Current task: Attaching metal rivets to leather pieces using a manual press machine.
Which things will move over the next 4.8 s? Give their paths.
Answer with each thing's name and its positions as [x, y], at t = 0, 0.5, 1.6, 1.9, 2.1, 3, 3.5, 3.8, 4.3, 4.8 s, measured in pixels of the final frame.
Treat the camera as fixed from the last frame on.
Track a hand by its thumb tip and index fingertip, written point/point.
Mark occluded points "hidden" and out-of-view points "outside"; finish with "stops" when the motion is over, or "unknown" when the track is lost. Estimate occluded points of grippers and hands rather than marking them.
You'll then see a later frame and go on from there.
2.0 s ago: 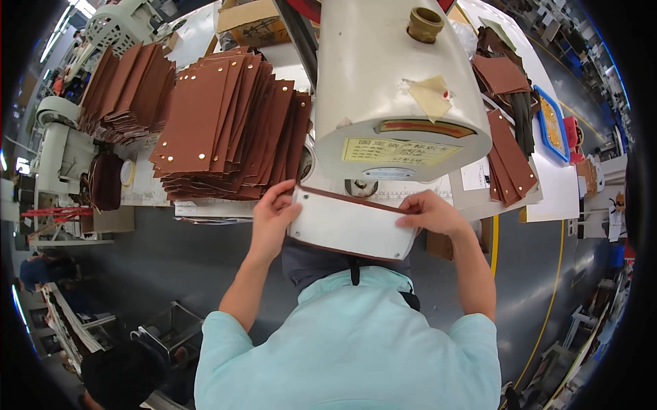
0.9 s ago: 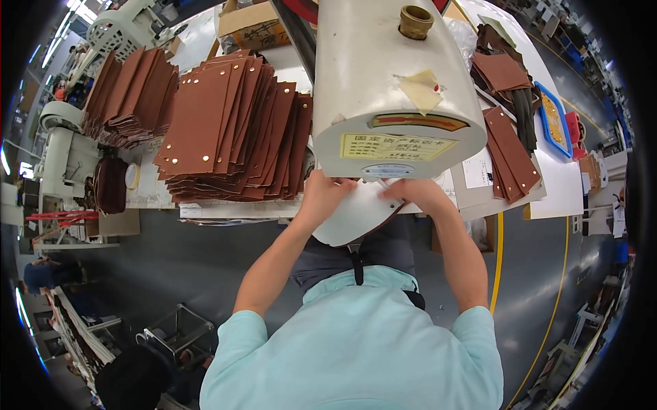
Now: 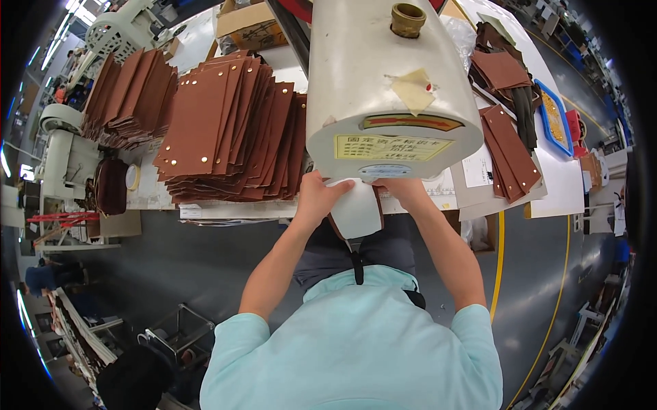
brown leather panel with white backing: [356, 209] [361, 212] [512, 148] stops
brown leather panel with white backing: [194, 118] [194, 118] [235, 273] [344, 242] [381, 240] [374, 211] [369, 208] [370, 214] [372, 215] [354, 224]
left hand: [349, 181]/[346, 171] [348, 189]/[343, 176] [173, 288]/[171, 279] [328, 244]/[327, 214] [357, 211]/[358, 205] [359, 185]/[357, 172] [351, 191]/[351, 179] [355, 186]/[356, 173] [353, 181]/[354, 172] [300, 236]/[294, 212]
right hand: [371, 176]/[371, 161] [380, 225]/[378, 212] [319, 281]/[318, 261] [363, 247]/[359, 236] [388, 224]/[387, 214] [400, 182]/[394, 185] [385, 181]/[384, 175] [370, 183]/[371, 165] [377, 184]/[375, 168] [395, 188]/[393, 175]

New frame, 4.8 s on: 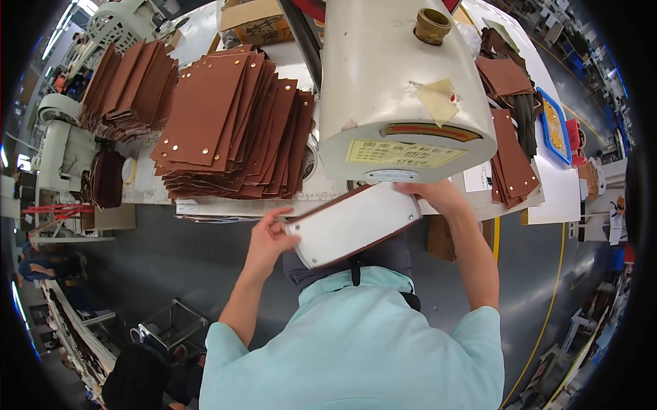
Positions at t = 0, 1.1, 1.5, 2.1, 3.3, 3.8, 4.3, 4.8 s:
brown leather panel with white backing: [353, 224] [366, 207] [367, 213] [363, 210] [514, 156] stops
brown leather panel with white backing: [200, 110] [200, 110] [200, 110] [200, 110] [164, 181] [374, 236] [376, 233] [376, 217]
left hand: [298, 236]/[293, 211] [347, 196]/[345, 183] [348, 196]/[342, 182] [351, 180]/[350, 170] [57, 249]/[53, 222] [339, 235]/[335, 216] [361, 195]/[356, 181] [360, 183]/[360, 177]
right hand: [396, 190]/[394, 177] [389, 203]/[383, 188] [371, 182]/[373, 164] [377, 191]/[376, 180] [403, 234]/[415, 219] [381, 233]/[380, 219] [390, 214]/[391, 197] [401, 182]/[390, 180]

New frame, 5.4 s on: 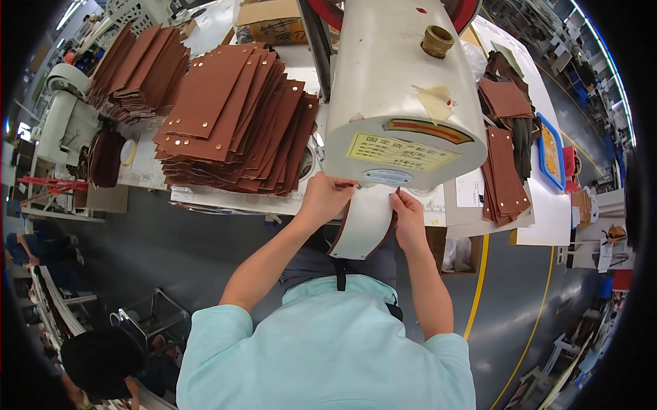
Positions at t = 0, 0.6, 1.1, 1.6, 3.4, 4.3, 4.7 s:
brown leather panel with white backing: [364, 220] [360, 222] [361, 223] [343, 235] [358, 220] [379, 235] [564, 149]
left hand: [352, 189]/[354, 181] [350, 185]/[349, 175] [347, 181]/[349, 171] [291, 246]/[298, 226] [355, 184]/[354, 172] [317, 183]/[317, 175] [201, 132]/[192, 120]
right hand: [393, 193]/[384, 192] [364, 188]/[365, 172] [369, 193]/[370, 179] [384, 200]/[381, 190] [366, 186]/[367, 167] [407, 247]/[406, 236] [555, 183]/[561, 166]

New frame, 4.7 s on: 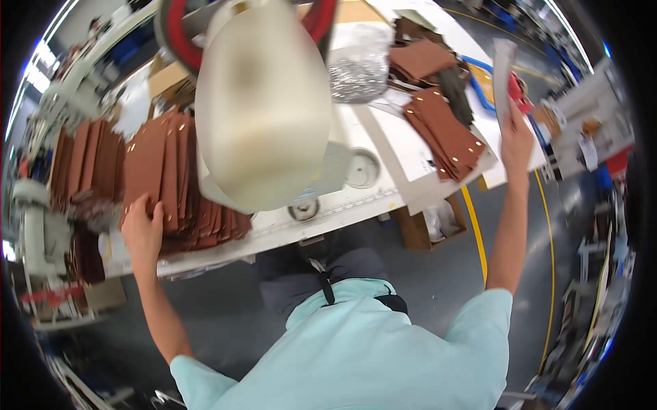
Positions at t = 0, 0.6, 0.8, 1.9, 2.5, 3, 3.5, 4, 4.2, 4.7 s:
brown leather panel with white backing: [503, 82] [456, 131] stops
brown leather panel with white backing: [145, 169] [130, 272] [240, 343] [333, 234] [331, 233] [326, 233] [326, 233] [314, 243] stops
left hand: [158, 204]/[147, 195] [77, 349]/[72, 324] [186, 378]/[164, 350] [307, 203]/[305, 194] [301, 203]/[300, 195] [306, 202]/[300, 185] [306, 202]/[300, 184] [262, 237]/[256, 221] [269, 274]/[269, 256] [305, 204]/[305, 201]
right hand: [505, 119]/[505, 99] [337, 243]/[339, 234] [282, 329]/[263, 289] [345, 193]/[338, 196] [346, 197]/[341, 199] [314, 202]/[309, 182] [322, 202]/[316, 187] [370, 236]/[367, 230] [340, 207]/[337, 198] [317, 202]/[313, 181]

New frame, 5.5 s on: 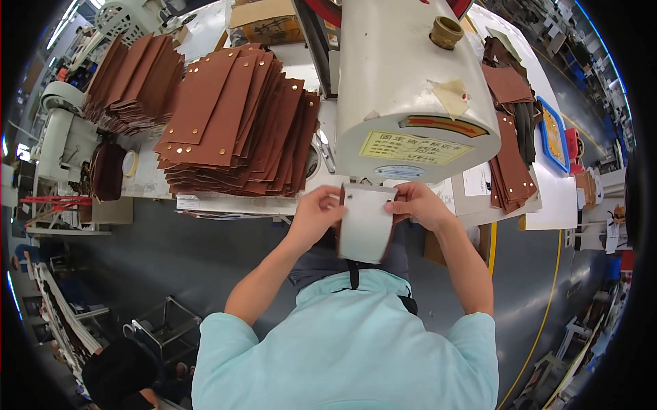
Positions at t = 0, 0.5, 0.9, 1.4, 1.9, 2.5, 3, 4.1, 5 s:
brown leather panel with white backing: [366, 222] [375, 219] [372, 216] [480, 223] [513, 157] stops
brown leather panel with white backing: [197, 96] [197, 96] [197, 96] [203, 103] [183, 80] [341, 258] [380, 224] [377, 213] [370, 219]
left hand: [345, 208]/[346, 197] [360, 184]/[360, 177] [355, 181]/[357, 172] [236, 137]/[224, 125] [151, 116]/[148, 106] [336, 261]/[336, 235] [363, 191]/[360, 181] [357, 184]/[358, 178] [357, 178]/[357, 166]
right hand: [385, 207]/[382, 199] [371, 182]/[369, 155] [375, 185]/[372, 171] [496, 216]/[496, 204] [482, 155]/[492, 148] [354, 260]/[346, 232] [397, 190]/[392, 190] [400, 183]/[393, 183] [377, 186]/[373, 168]

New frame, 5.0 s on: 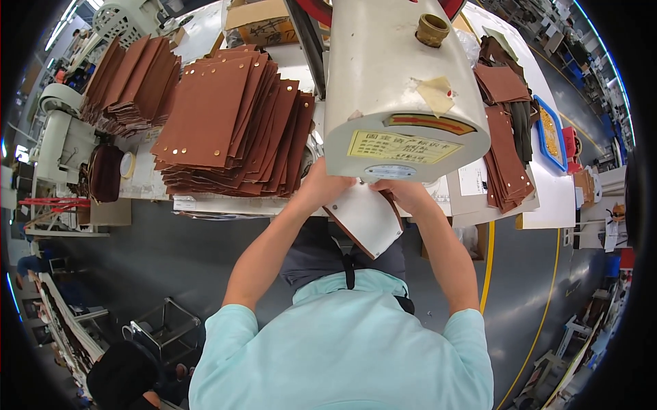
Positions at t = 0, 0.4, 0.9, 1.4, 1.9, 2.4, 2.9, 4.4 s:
brown leather panel with white backing: [365, 218] [366, 218] [361, 235] [343, 227] [352, 216] [351, 217] [361, 230] [353, 230]
left hand: [352, 178]/[352, 166] [352, 178]/[353, 168] [302, 215]/[305, 196] [330, 223]/[334, 210] [351, 181]/[355, 175] [352, 181]/[355, 174] [336, 215]/[336, 197] [304, 202]/[307, 190]
right hand: [373, 185]/[369, 167] [373, 186]/[369, 172] [406, 222]/[409, 218] [374, 185]/[374, 167] [374, 184]/[371, 162] [374, 181]/[373, 167] [376, 200]/[379, 201] [408, 238]/[408, 235]

